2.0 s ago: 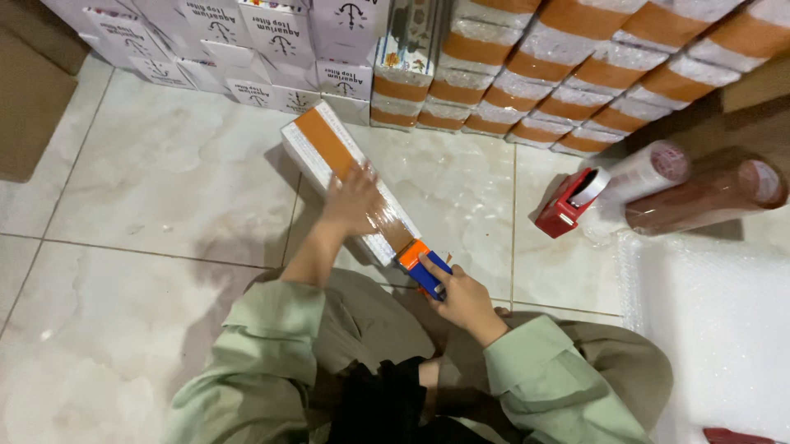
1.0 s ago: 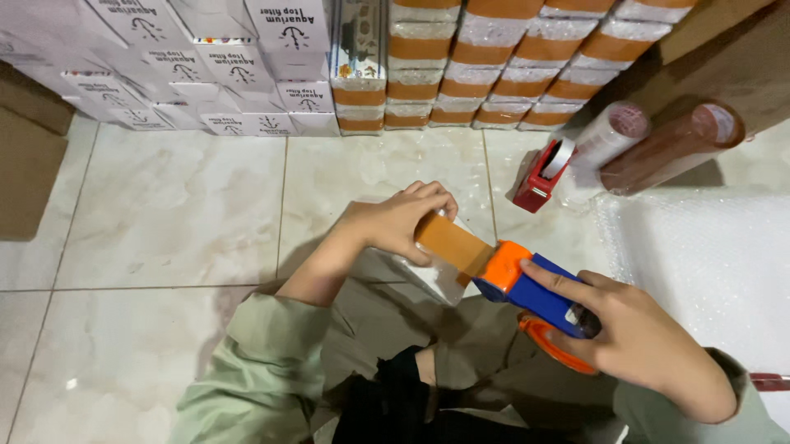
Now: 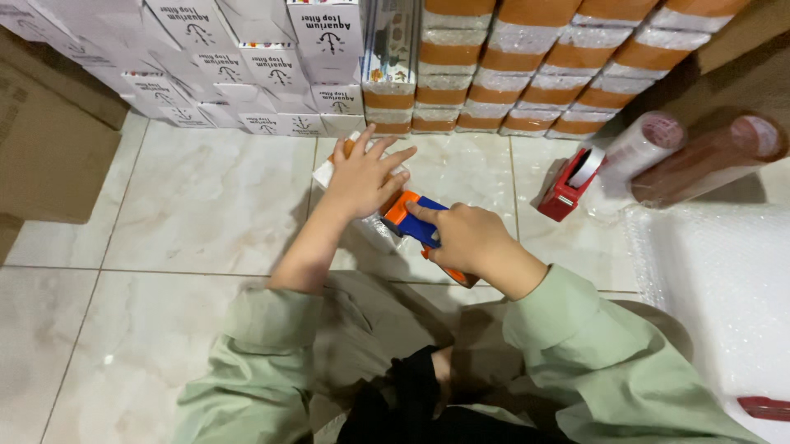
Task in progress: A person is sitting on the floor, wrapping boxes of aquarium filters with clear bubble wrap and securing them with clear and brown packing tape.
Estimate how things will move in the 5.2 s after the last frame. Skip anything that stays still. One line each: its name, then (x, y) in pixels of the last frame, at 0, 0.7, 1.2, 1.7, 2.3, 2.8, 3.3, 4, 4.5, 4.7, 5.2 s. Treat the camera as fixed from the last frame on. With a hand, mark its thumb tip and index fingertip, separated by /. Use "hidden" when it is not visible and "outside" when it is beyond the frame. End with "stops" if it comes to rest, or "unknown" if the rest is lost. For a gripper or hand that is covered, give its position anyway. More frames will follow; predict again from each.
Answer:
bubble-wrapped aquarium filter box with brown tape: (360, 203) (367, 205) (403, 217) (448, 263) (406, 148) (386, 124) (390, 129) (383, 100) (364, 25) (366, 8) outside
blue and orange tape gun: (426, 229) (568, 260) (583, 273) stops
left hand: (408, 182)/(414, 162) (400, 205)/(367, 133) (435, 252)/(411, 183) (429, 265)/(409, 247) (369, 208)/(393, 197) (359, 208)/(385, 196) (365, 214)/(380, 198) (361, 209)/(367, 189) (350, 207)/(362, 189) (353, 208)/(367, 190) (362, 209)/(376, 192)
right hand: (432, 260)/(414, 216) (580, 270)/(573, 248) (478, 249)/(443, 248) (458, 291)/(465, 280) (423, 201)/(455, 150) (404, 169)/(420, 134) (414, 169)/(427, 141) (384, 212)/(385, 220) (376, 120)/(377, 125) (376, 101)/(377, 104) (376, 78)/(376, 82)

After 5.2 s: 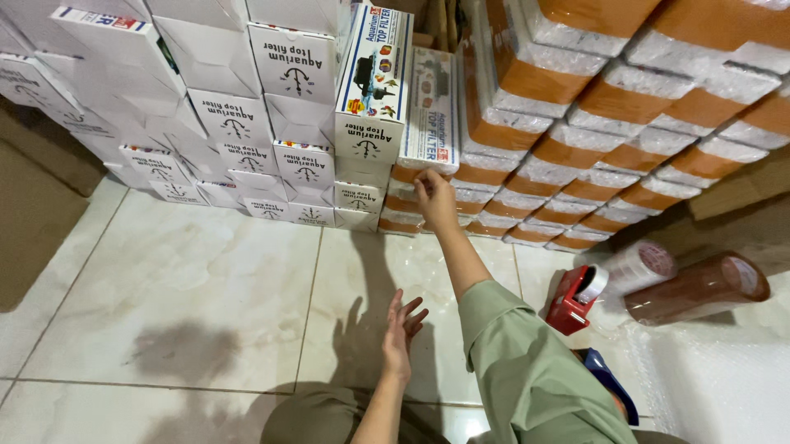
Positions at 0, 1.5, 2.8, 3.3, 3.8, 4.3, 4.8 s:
bubble-wrapped aquarium filter box with brown tape: (431, 113) hidden hidden hidden (462, 151) stops
clear bubble wrap sheet: (726, 388) (726, 388) outside outside (630, 415) (478, 324) (484, 327)
left hand: (392, 320)/(402, 297) outside outside outside (529, 340)/(523, 329) (397, 360)/(375, 327) (428, 373)/(423, 345)
right hand: (418, 186)/(417, 191) outside outside outside outside (545, 386)/(551, 338) (536, 361)/(542, 329)

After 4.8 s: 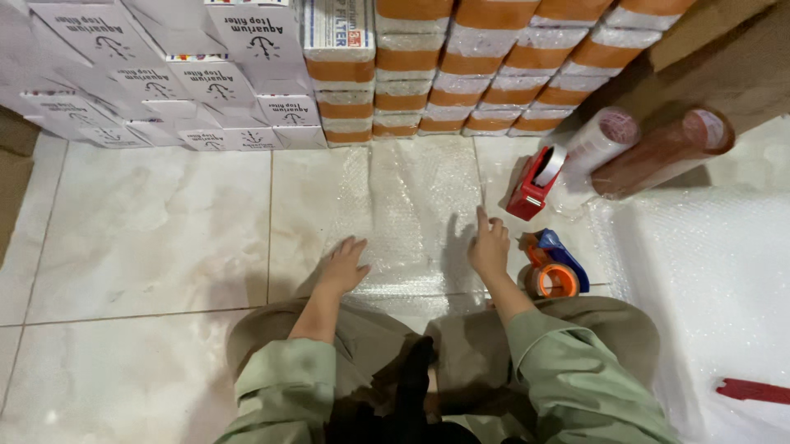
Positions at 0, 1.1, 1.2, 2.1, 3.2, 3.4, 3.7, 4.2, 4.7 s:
clear bubble wrap sheet: (413, 222) (395, 222) (384, 219) (384, 249) (397, 218) stops
left hand: (372, 272)/(368, 248) (353, 249)/(336, 233) (350, 263)/(332, 255) (384, 293)/(363, 276) (358, 261)/(350, 212) (357, 228)/(333, 190) (362, 242)/(341, 195) (365, 243)/(343, 194) (375, 216)/(344, 180)
right hand: (477, 248)/(481, 217) (392, 309)/(388, 293) (406, 292)/(410, 277) (406, 287)/(425, 272) (437, 185)/(457, 165) (439, 177)/(457, 154) (445, 177)/(452, 147) (452, 159)/(463, 137) (247, 39)/outside

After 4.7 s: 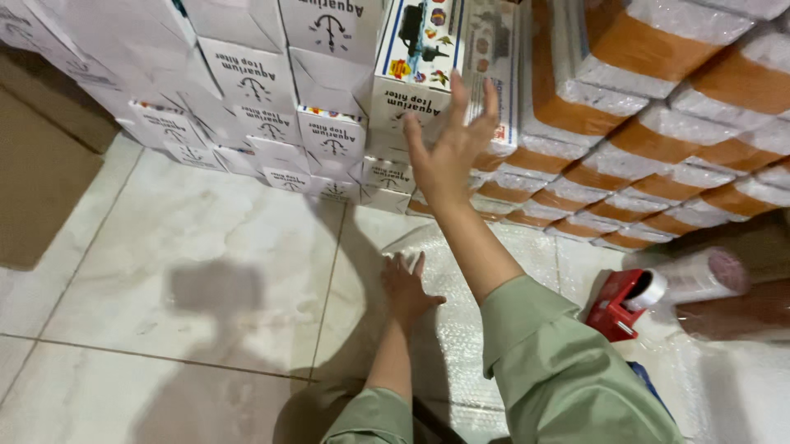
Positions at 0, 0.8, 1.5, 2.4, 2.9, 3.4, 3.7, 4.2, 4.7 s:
white and blue aquarium filter box: (420, 62) (390, 142) (509, 313) (512, 322) (511, 319) (510, 322) (514, 322) (504, 320) (504, 320)
clear bubble wrap sheet: (475, 314) (491, 347) (491, 347) (491, 347) (491, 347) (491, 347) (491, 347) (492, 344) (483, 340)
left hand: (449, 306)/(423, 257) (412, 245)/(405, 236) (390, 287)/(415, 292) (448, 325)/(446, 322) (453, 320)/(452, 317) (447, 320)/(448, 317) (458, 332)/(458, 328) outside/(502, 426) (462, 431)/(464, 385)
right hand: (408, 119)/(456, 79) (331, 250)/(375, 237) (613, 354)/(610, 312) (596, 335)/(572, 327) (599, 337)/(569, 329) (602, 337)/(571, 328) (605, 342)/(581, 330) (606, 364)/(603, 366) (496, 438)/(487, 395)

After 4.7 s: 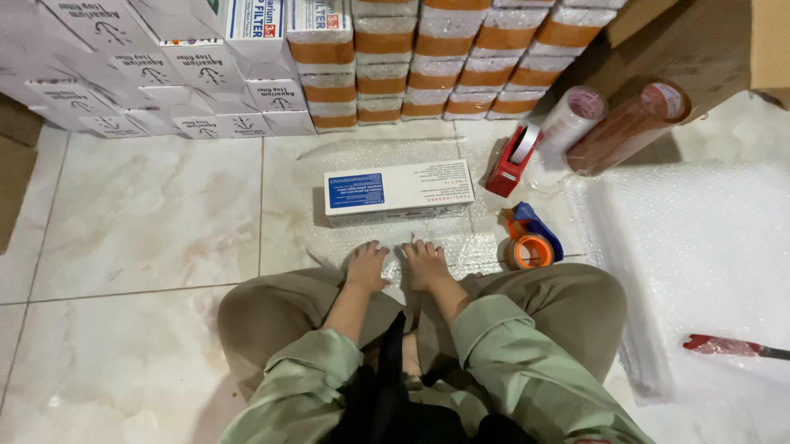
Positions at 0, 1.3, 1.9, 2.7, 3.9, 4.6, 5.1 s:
clear bubble wrap sheet: (401, 220) (394, 215) (392, 179) (388, 171) (402, 187) (400, 202) (396, 211)
left hand: (392, 290)/(390, 256) (331, 258)/(341, 257) (321, 209)/(327, 203) (407, 199)/(392, 197) (379, 189)/(373, 164) (379, 200)/(390, 192) (295, 209)/(311, 219)
right hand: (417, 286)/(405, 256) (448, 249)/(442, 244) (449, 197)/(449, 194) (476, 172)/(474, 168) (397, 212)/(408, 189) (392, 213)/(408, 189) (393, 212)/(414, 198)

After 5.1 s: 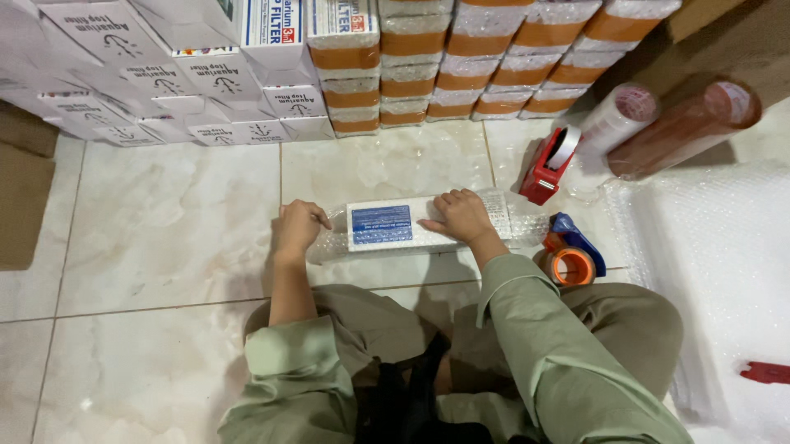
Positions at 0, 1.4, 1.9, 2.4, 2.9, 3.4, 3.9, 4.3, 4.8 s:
blue and orange tape gun: (571, 252) (571, 252) (571, 252) (571, 252) (570, 244) (581, 244) (599, 247) stops
left hand: (314, 226)/(331, 237) (420, 222)/(424, 213) (421, 221)/(423, 224) (423, 236)/(427, 220) stops
right hand: (418, 229)/(441, 213) (454, 239)/(448, 233) (425, 248)/(418, 241) (443, 227)/(441, 219) (550, 275)/(548, 277) (573, 271)/(573, 268) (554, 178)/(557, 180) (562, 166)/(556, 176) (566, 174)/(566, 179)

